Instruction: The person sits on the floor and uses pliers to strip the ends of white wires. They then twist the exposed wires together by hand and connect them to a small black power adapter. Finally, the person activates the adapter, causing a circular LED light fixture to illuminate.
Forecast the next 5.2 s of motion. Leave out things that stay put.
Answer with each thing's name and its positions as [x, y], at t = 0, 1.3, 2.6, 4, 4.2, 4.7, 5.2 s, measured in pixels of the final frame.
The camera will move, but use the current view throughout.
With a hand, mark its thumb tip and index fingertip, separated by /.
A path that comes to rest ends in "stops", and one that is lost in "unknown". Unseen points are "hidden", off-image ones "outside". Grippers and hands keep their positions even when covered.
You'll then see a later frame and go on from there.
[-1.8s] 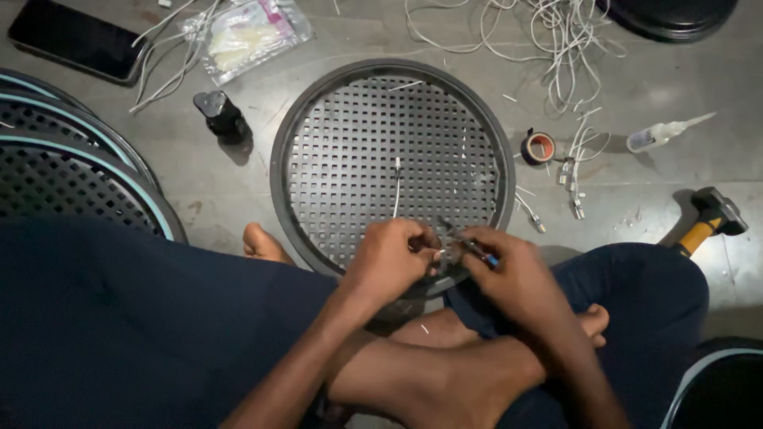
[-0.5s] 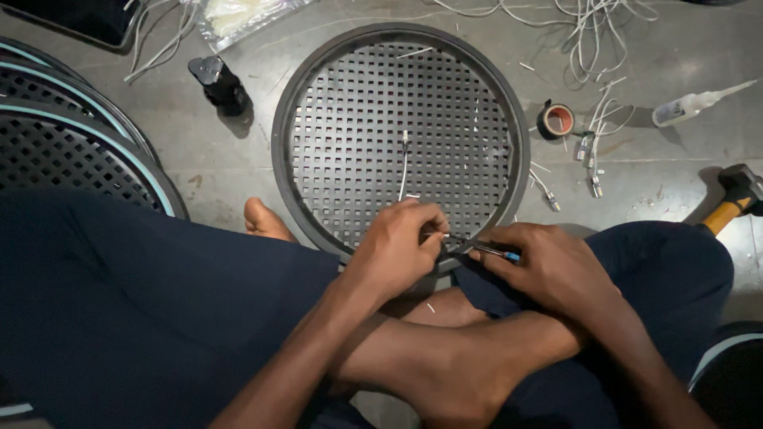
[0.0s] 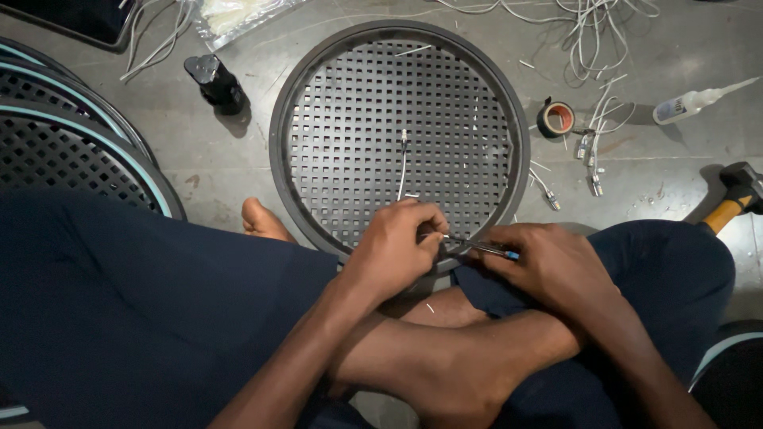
red and blue handled pliers: [491, 250] [463, 213] [450, 235] stops
short white lead wire: [444, 237] [436, 238] [418, 224] stops
left hand: [440, 236]/[442, 227] [437, 220]/[427, 220] [412, 217]/[418, 223] [415, 219]/[419, 228] [414, 224]/[419, 232] [421, 225]/[417, 232] [423, 226]/[417, 234]
right hand: [474, 258]/[478, 238] [443, 225]/[438, 223] [446, 242]/[455, 219] [455, 244]/[450, 209] [456, 244]/[449, 210] [456, 246]/[455, 219] [442, 241]/[451, 227]

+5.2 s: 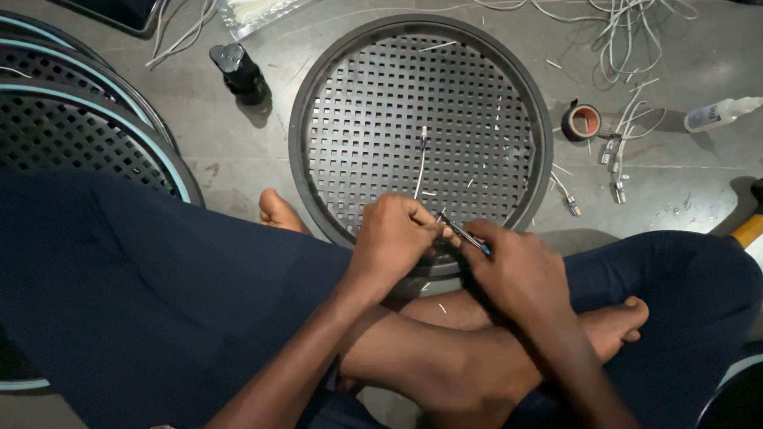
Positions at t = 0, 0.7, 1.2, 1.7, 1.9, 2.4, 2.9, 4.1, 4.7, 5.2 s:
red and blue handled pliers: [472, 240] [525, 203] [611, 160] [488, 200] [476, 199] [470, 196] [471, 196] [482, 179] [460, 174] [472, 161]
white wire with connector plug: [422, 163] [422, 163] [424, 168] [427, 159] [425, 156] [424, 155] [424, 154] [428, 158] [426, 158] [442, 158]
left hand: [441, 226]/[435, 233] [420, 198]/[395, 198] [416, 200]/[401, 195] [435, 161]/[435, 158] [435, 157]/[434, 155] [440, 158]/[439, 154] [439, 156]/[437, 154] [433, 168]/[439, 161] [433, 176]/[422, 149] [443, 173]/[436, 141]
right hand: [460, 242]/[470, 228] [516, 208]/[534, 185] [592, 162]/[611, 138] [472, 202]/[487, 194] [464, 206]/[475, 195] [458, 201]/[470, 192] [459, 200]/[474, 195] [462, 184]/[474, 157] [456, 189]/[458, 165] [466, 173]/[474, 152]

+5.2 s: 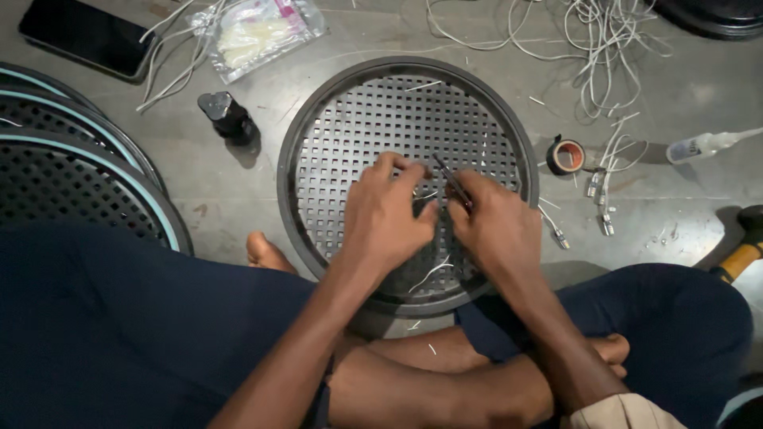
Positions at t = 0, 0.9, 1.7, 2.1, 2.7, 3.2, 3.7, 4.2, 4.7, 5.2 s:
red and blue handled pliers: [458, 192] [451, 200] [513, 177] [463, 201] [463, 203] [462, 205] [480, 193] [477, 213] [465, 206] [466, 208]
white wire with connector plug: [427, 192] [419, 178] [416, 173] [424, 179] [426, 184] [427, 184] [421, 186] [427, 180] [429, 182] [427, 189]
left hand: [429, 205]/[421, 175] [423, 173]/[424, 169] [430, 183]/[425, 175] [430, 182]/[428, 180] [432, 185]/[430, 177] [431, 186]/[429, 182] [442, 189]/[423, 193] [429, 180]/[428, 177] [430, 182]/[429, 178] [442, 192]/[432, 193]
right hand: [453, 203]/[459, 183] [440, 202]/[454, 188] [504, 174]/[521, 169] [457, 208]/[461, 181] [456, 209]/[464, 187] [448, 209]/[464, 195] [468, 190]/[483, 203] [459, 213]/[478, 205] [447, 208]/[465, 202] [450, 212]/[464, 209]

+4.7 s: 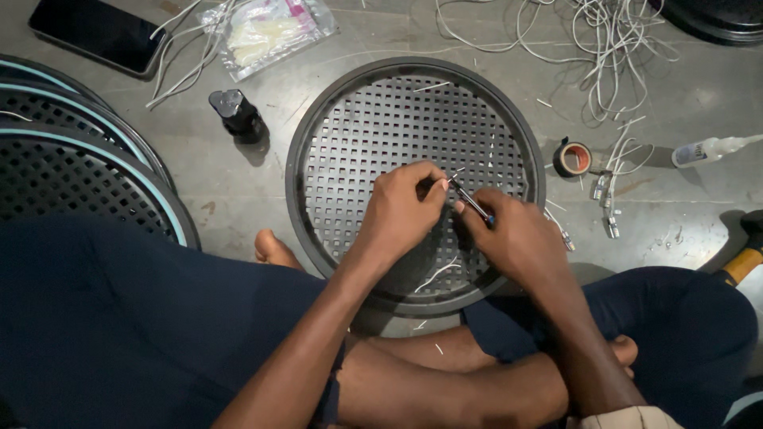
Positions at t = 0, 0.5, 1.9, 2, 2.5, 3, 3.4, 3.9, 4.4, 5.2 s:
red and blue handled pliers: [477, 207] [477, 209] [553, 220] stops
white wire with connector plug: [442, 182] [440, 189] [425, 187] [424, 187] [425, 189] stops
short white lead wire: [436, 273] [436, 273] [436, 263] [435, 263] [428, 259] stops
left hand: [444, 183]/[442, 178] [456, 192]/[445, 194] [424, 198]/[429, 188] [419, 200]/[426, 196] [422, 205]/[424, 197] [417, 218]/[424, 208] [417, 220]/[424, 209] [420, 222]/[424, 209] [422, 220]/[421, 208] [423, 242]/[420, 210]
right hand: [459, 209]/[476, 204] [462, 212]/[474, 210] [448, 252]/[448, 244] [445, 249]/[444, 241] [440, 244]/[438, 227] [433, 242]/[433, 224] [434, 246]/[423, 221] [432, 239]/[428, 219] [434, 230]/[431, 229] [433, 233]/[431, 238]

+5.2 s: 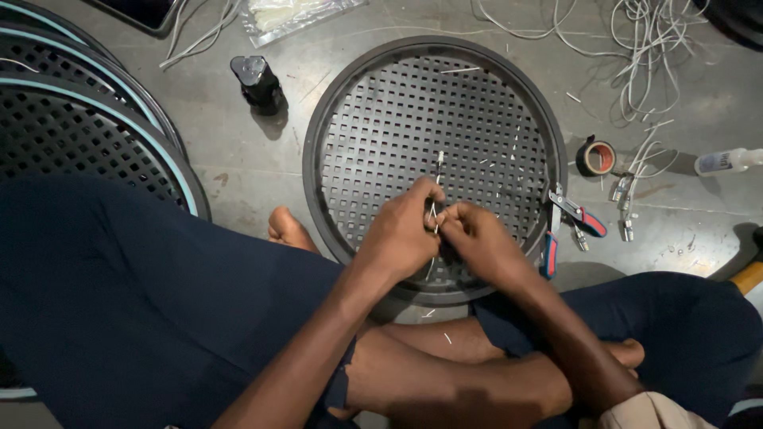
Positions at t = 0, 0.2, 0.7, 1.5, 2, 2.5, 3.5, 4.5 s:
left hand: [433, 232]/[433, 199] [430, 232]/[430, 196] [422, 222]/[423, 195] [428, 214]/[431, 192] [427, 217]/[430, 188] [440, 225]/[429, 186] [436, 218]/[429, 180] [439, 222]/[431, 186]
right hand: [441, 224]/[439, 228] [441, 225]/[440, 232] [444, 221]/[439, 228] [444, 219]/[436, 226] [452, 220]/[454, 200] [442, 233]/[446, 223] [444, 232]/[444, 220] [455, 221]/[454, 239]

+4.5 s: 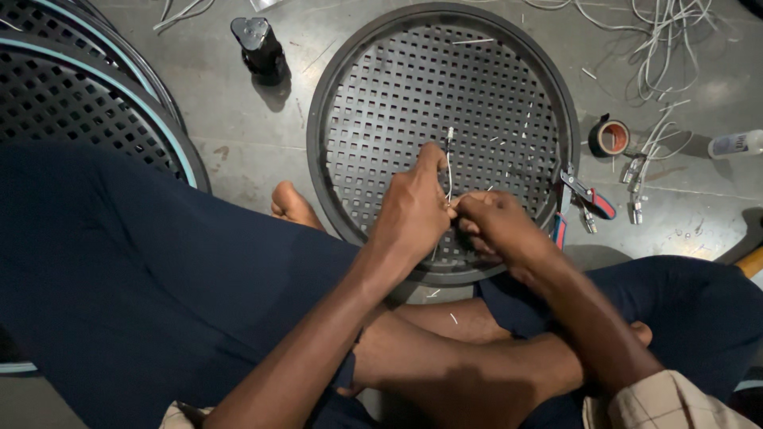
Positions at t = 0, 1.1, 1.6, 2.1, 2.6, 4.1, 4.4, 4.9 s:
right hand: [462, 203]/[460, 221] [454, 218]/[464, 197] [466, 212]/[465, 188] [457, 192]/[452, 195] [457, 194]/[453, 204] [459, 219]/[462, 200] [459, 220]/[461, 201] [460, 222]/[463, 207]

